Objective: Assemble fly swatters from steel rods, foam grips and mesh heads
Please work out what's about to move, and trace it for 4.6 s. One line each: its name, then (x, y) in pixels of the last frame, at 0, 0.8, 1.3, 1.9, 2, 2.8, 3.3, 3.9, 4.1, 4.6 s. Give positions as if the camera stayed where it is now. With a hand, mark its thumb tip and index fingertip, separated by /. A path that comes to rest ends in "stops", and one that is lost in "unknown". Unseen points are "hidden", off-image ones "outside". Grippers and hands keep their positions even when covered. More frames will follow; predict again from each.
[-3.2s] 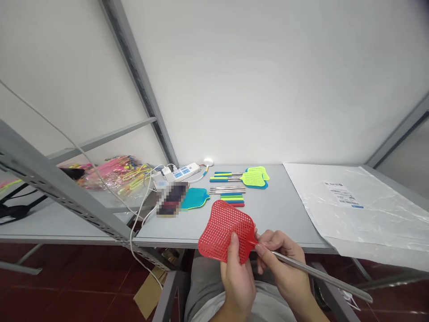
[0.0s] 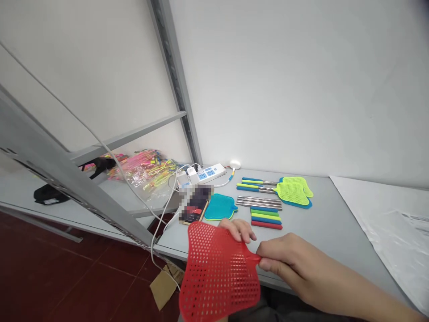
red mesh swatter head: (219, 271) (242, 240) (224, 240) (234, 226) (230, 224) (222, 216) (222, 203) stops
steel rod: hidden (329, 268) (349, 257) (325, 227) (320, 226) hidden hidden hidden hidden (304, 230)
left hand: (214, 245)/(231, 247) (248, 240)/(251, 248) (232, 235)/(235, 245) (239, 228)/(247, 244) (235, 224)/(242, 236) (228, 217)/(232, 223) (209, 216)/(212, 231) (220, 218)/(222, 221) (222, 218)/(225, 221) (224, 219)/(227, 222)
right hand: (262, 259)/(266, 280) (287, 259)/(280, 260) (302, 240)/(313, 260) (291, 216)/(292, 216) (294, 217)/(291, 214) (241, 213)/(240, 217) (238, 201)/(239, 203) (234, 208)/(239, 210) (235, 208)/(240, 210) (302, 235)/(304, 225)

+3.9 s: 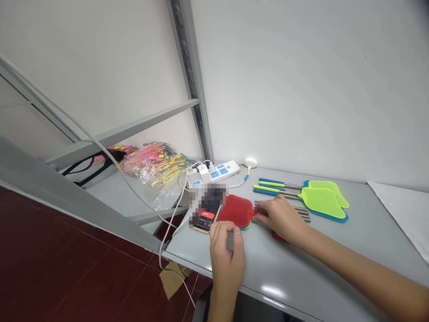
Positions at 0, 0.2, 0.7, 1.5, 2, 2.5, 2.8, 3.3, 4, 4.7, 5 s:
steel rod: hidden hidden (342, 252) (369, 283) (324, 233) (277, 196) (276, 200) stops
lime green mesh swatter head: (322, 201) (322, 201) (322, 201) (322, 201) (322, 201) (322, 201) (322, 201) (322, 201) (330, 192) (416, 215) outside
steel rod: (288, 193) (288, 193) (288, 193) (288, 193) (288, 193) hidden hidden hidden (285, 189) (336, 202) (343, 212)
lime green foam grip: (266, 189) (266, 189) (266, 189) (266, 189) (266, 189) (266, 189) (266, 189) (266, 189) (266, 189) (298, 195) (389, 276)
left hand: (239, 230)/(241, 235) (241, 231)/(244, 235) (243, 232)/(247, 236) (342, 268)/(344, 287) (291, 243)/(301, 243) (293, 248)/(302, 243) (293, 249)/(302, 244) (292, 246)/(301, 245) (292, 245)/(301, 246) (285, 241)/(284, 224) (392, 280)/(381, 279)
right hand: (252, 216)/(257, 218) (253, 216)/(259, 218) (340, 259)/(341, 244) (413, 305)/(398, 300) (353, 240)/(347, 245) (284, 194)/(282, 199) (287, 196)/(282, 202) (289, 196)/(285, 204) (289, 188)/(291, 194) (329, 205)/(328, 210) (414, 295)/(416, 308)

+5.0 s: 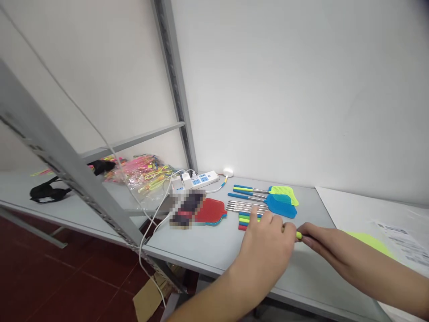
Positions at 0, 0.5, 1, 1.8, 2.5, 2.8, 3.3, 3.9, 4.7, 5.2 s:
lime green mesh swatter head: (367, 243) (383, 262) (362, 226) (352, 224) (356, 226) (362, 217) (340, 256) (308, 277) (307, 236) (292, 189)
steel rod: (284, 204) (294, 215) (303, 226) (292, 219) (290, 218) (292, 222) (268, 258) (229, 268) hidden hidden
lime green foam grip: (290, 233) (284, 259) (248, 234) (255, 232) stops
left hand: (292, 235)/(288, 237) (289, 275)/(278, 268) (251, 235)/(256, 240) (248, 232)/(253, 233) (250, 234)/(249, 230) (284, 247)/(283, 227) (255, 261)/(250, 268) (261, 275)/(262, 272) (266, 245)/(265, 258) (275, 212)/(273, 225)
right hand: (302, 243)/(309, 254) (308, 273)/(310, 281) (311, 232)/(312, 232) (301, 222)/(299, 219) (302, 223)/(300, 220) (307, 226)/(294, 221) (328, 249)/(327, 218) (301, 259)/(302, 246) (334, 260)/(315, 245) unknown

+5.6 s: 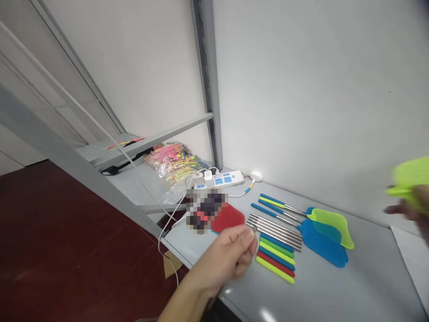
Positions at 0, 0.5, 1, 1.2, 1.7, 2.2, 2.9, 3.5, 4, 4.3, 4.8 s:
lime green mesh swatter head: (290, 239) (241, 229) (226, 228) (231, 231) (226, 222) (225, 222) (228, 219) stops
steel rod: (253, 230) (190, 259) (205, 263) (204, 267) (192, 262) (194, 262) (246, 246) (275, 219) stops
left hand: (259, 229)/(255, 254) (167, 224)/(171, 244) (213, 229)/(214, 236) (215, 229)/(213, 238) (189, 223)/(195, 231) (175, 225)/(187, 237) (210, 220)/(221, 225) (279, 274)/(286, 266) (277, 269)/(287, 265) (275, 264)/(286, 263) (275, 265)/(287, 263)

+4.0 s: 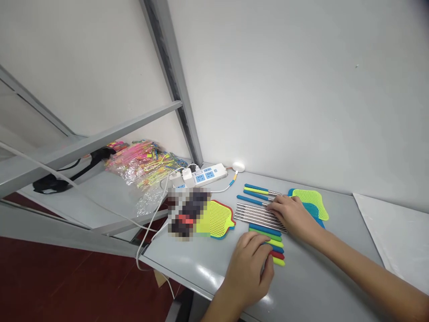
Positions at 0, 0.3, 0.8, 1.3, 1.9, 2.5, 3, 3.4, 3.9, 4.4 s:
blue mesh swatter head with steel rod: (312, 214) (312, 214) (298, 217) (308, 201) (384, 266) (428, 316) (410, 279) outside outside outside
blue foam grip: (249, 200) (249, 200) (249, 200) (250, 198) (287, 242) (298, 302) (307, 309) (313, 256) (319, 264) (290, 274)
left hand: (269, 260)/(278, 253) (267, 255)/(277, 251) (267, 256)/(278, 251) (275, 264)/(283, 254) (292, 258)/(295, 245) (306, 311)/(294, 311) (318, 312)/outside (313, 262)/(312, 266) (323, 271)/(313, 261) (309, 290)/(283, 296)
right hand: (272, 208)/(267, 211) (277, 207)/(270, 212) (289, 202)/(284, 204) (275, 201)/(276, 204) (330, 262)/(319, 259) (336, 318)/outside (329, 305)/(338, 318) (335, 275)/(350, 294) (341, 281)/(355, 301) (337, 286)/(329, 301)

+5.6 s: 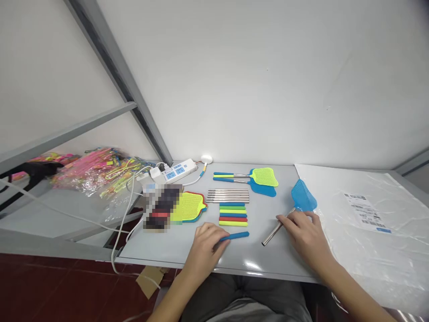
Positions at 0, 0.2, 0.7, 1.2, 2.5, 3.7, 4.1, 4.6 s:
blue mesh swatter head with steel rod: (304, 197) (296, 199) (295, 199) (296, 202) (295, 199) (317, 267) (302, 282) (285, 298)
blue foam grip: (234, 236) (235, 231) (236, 228) (236, 229) (236, 227) (235, 243) stops
left hand: (229, 240)/(232, 238) (226, 234)/(230, 232) (229, 230)/(229, 221) (232, 230)/(229, 224) (231, 229)/(232, 222) (230, 297)/(232, 301) (220, 296)/(219, 306) (242, 310)/(245, 309)
right hand: (292, 223)/(279, 219) (288, 227)/(277, 221) (281, 226)/(273, 220) (279, 227)/(273, 221) (279, 226)/(273, 220) (253, 294)/(238, 280) (305, 276)/(298, 249) (285, 304)/(275, 277)

